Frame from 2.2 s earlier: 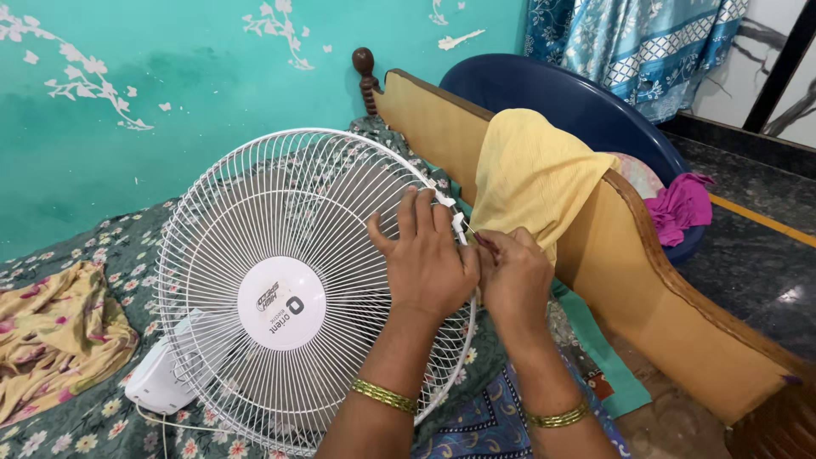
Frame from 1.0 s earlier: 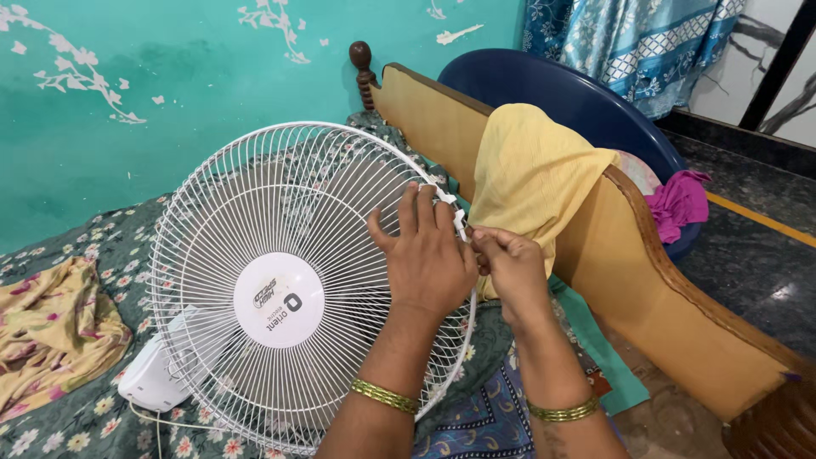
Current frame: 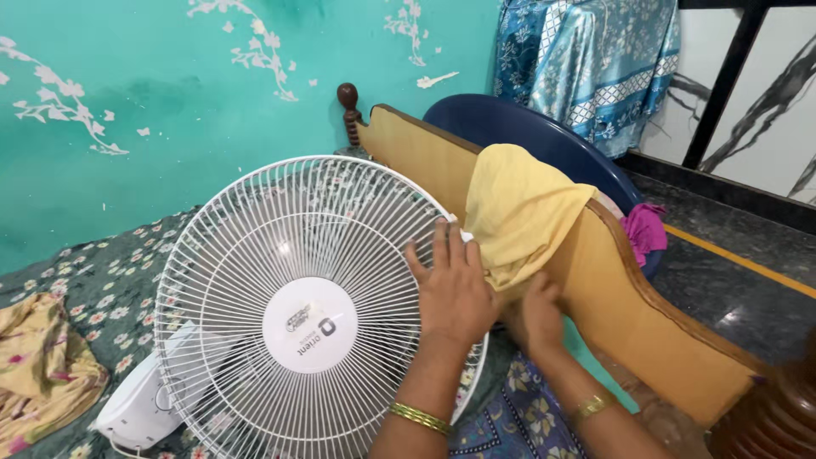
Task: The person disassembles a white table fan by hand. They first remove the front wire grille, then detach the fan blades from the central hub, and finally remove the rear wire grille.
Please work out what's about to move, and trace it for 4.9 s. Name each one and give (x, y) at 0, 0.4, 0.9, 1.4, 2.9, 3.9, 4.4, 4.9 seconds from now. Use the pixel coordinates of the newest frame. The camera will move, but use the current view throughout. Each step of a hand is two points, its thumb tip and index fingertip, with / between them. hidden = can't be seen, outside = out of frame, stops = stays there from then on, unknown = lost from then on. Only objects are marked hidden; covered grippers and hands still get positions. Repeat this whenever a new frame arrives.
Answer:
white table fan: (316, 316) (319, 321) (315, 324) (319, 323) (324, 311) (326, 310) (330, 301) (333, 301)
small maroon screwdriver: hidden hidden hidden (508, 258) (480, 263) (478, 265) (484, 265) (485, 266)
left hand: (486, 285)/(468, 246) (484, 279)/(468, 241) (511, 288)/(494, 251) (466, 252)/(462, 222) (460, 241)/(457, 215) stops
right hand: (507, 305)/(537, 289) (574, 187)/(591, 172) (618, 185)/(646, 201) (513, 263)/(495, 258) (487, 282)/(482, 265) (484, 278)/(478, 266) (484, 278)/(484, 261) (484, 276)/(484, 262)

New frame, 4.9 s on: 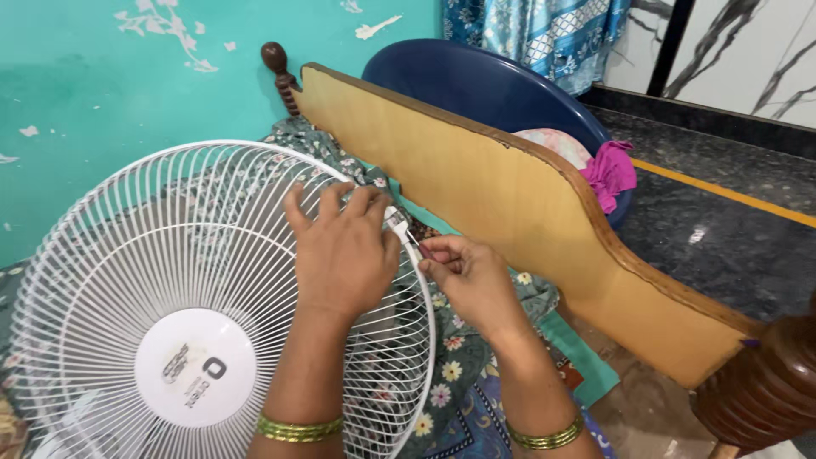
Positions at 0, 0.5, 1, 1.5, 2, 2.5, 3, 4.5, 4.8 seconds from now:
white table fan: (219, 337) (213, 340) (214, 341) (213, 343) (212, 347) (218, 353) stops
left hand: (386, 228)/(381, 196) (385, 229)/(380, 199) (387, 230)/(380, 198) (386, 229)/(380, 197) (400, 236)/(404, 190) (415, 249)/(408, 240) (406, 244)/(415, 195) (420, 249)/(417, 245) (381, 226)/(385, 180)
right hand: (424, 265)/(424, 247) (424, 265)/(424, 249) (423, 265)/(420, 249) (423, 262)/(417, 252) (433, 260)/(428, 241) (428, 257)/(431, 244) (432, 252)/(427, 249) (429, 259)/(423, 266) (439, 255)/(436, 254)

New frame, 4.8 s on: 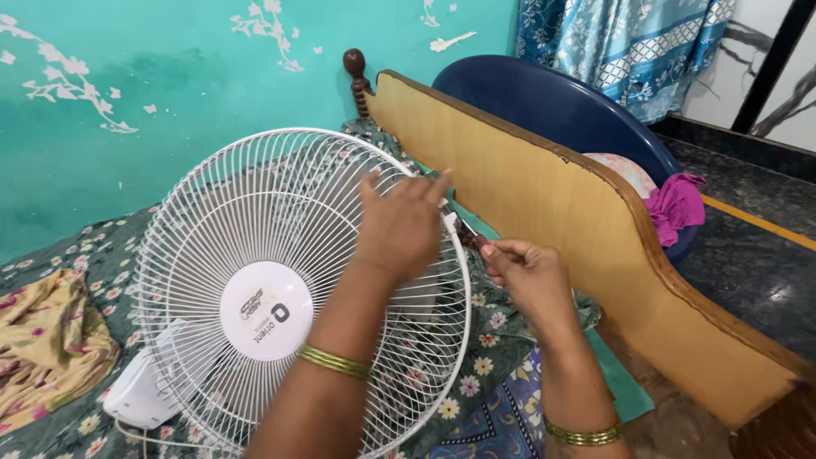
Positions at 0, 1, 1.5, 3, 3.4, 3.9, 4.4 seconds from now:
left hand: (436, 213)/(445, 174) (430, 207)/(437, 188) stops
right hand: (485, 248)/(482, 247) (479, 245)/(473, 248) (474, 245)/(469, 243) stops

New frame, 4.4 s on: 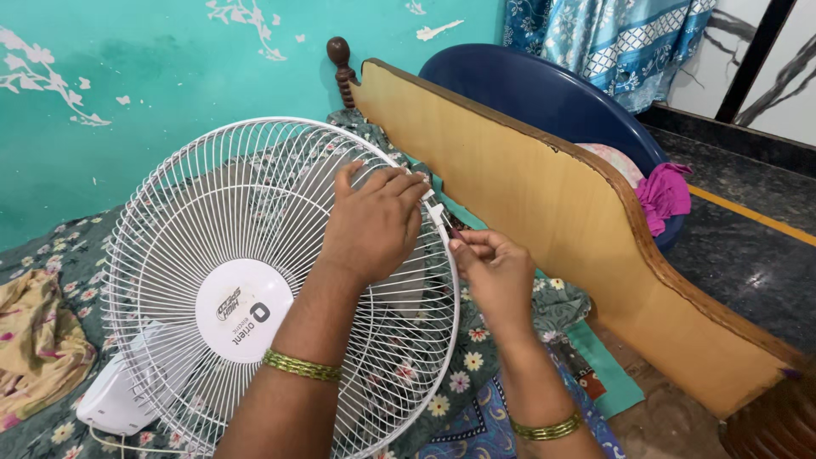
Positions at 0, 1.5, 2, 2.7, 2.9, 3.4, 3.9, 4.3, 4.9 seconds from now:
white table fan: (268, 297) (262, 304) (258, 305) (248, 309) (250, 311) (254, 310) stops
left hand: (414, 208)/(421, 186) (438, 237)/(441, 220) (438, 231)/(441, 211) (424, 224)/(384, 160) (421, 219)/(392, 162) (429, 254)/(405, 213) (428, 249)/(387, 220) (431, 255)/(389, 218) (430, 251)/(392, 224)
right hand: (454, 242)/(457, 236) (450, 244)/(449, 234) (461, 242)/(455, 257) (451, 244)/(461, 232) (449, 248)/(457, 236) (457, 237)/(446, 239) (449, 239)/(453, 238) (450, 236)/(446, 243) (449, 240)/(453, 238)

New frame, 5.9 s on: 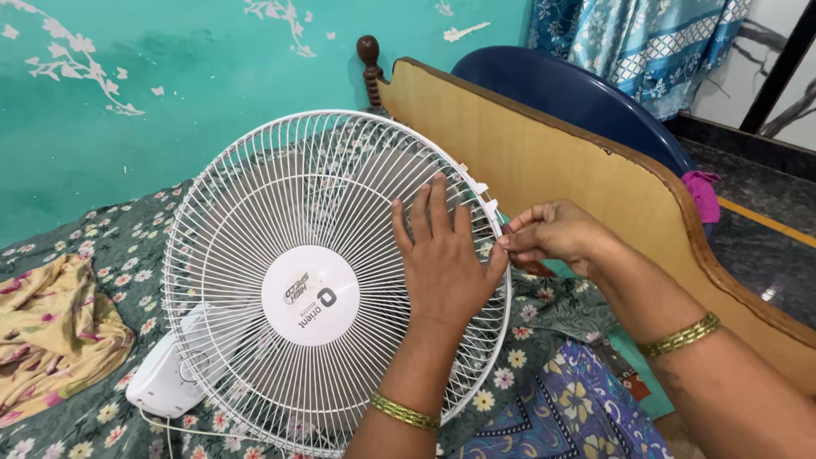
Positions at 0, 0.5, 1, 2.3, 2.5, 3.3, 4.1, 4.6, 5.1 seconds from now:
white table fan: (325, 288) (325, 287) (327, 287) (330, 275) (319, 281) (316, 281) (314, 286) (321, 295) (317, 303)
small maroon screwdriver: (506, 231) (506, 232) (509, 229) (504, 222) (505, 224) (509, 230) (522, 218) (512, 246) hidden
left hand: (500, 240)/(459, 211) (499, 242)/(457, 210) (499, 242)/(459, 209) (500, 236)/(462, 198) (491, 241)/(482, 186) (498, 208)/(487, 216) (492, 219)/(453, 141) (465, 291)/(420, 237) (486, 320)/(413, 240)
right hand: (504, 240)/(509, 233) (512, 237)/(504, 237) (510, 237)/(508, 238) (505, 240)/(510, 227) (505, 237)/(509, 229) (516, 232)/(510, 239) (530, 228)/(532, 212) (506, 262)/(502, 269) (503, 268)/(503, 270)

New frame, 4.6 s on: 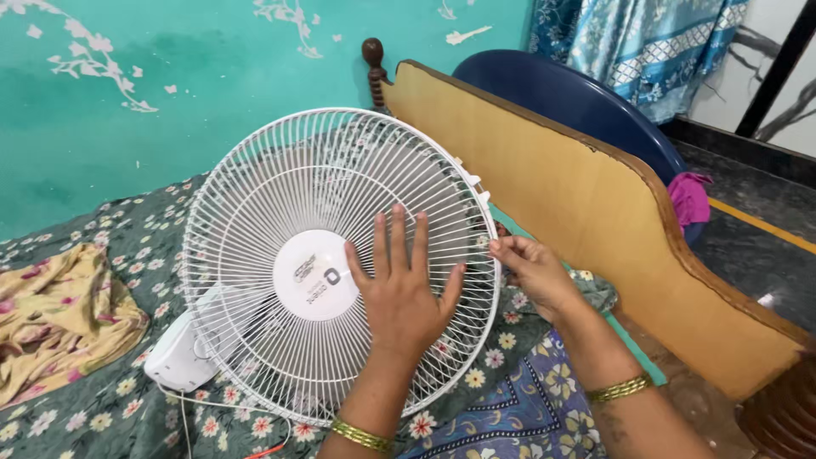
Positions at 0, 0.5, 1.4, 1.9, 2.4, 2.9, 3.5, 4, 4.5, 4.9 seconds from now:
white table fan: (330, 270) (327, 278) (322, 277) (329, 270) (353, 252) (344, 250) (342, 235) (344, 240) (347, 230) (351, 229)
left hand: (457, 265)/(418, 218) (475, 291)/(413, 220) (460, 352)/(404, 280) (235, 365)/(202, 377) (255, 367)/(266, 364) (248, 370)/(241, 384) (261, 350)/(270, 377) (312, 356)/(297, 353) (332, 352)/(304, 360) (334, 346)/(292, 371)
right hand: (496, 246)/(492, 253) (493, 251)/(493, 254) (454, 288)/(484, 260) (460, 265)/(471, 249) (504, 276)/(500, 273) (486, 295)/(498, 285) (487, 269)/(484, 285) (468, 302)/(471, 305) (460, 297)/(473, 298) (482, 301)/(478, 302)

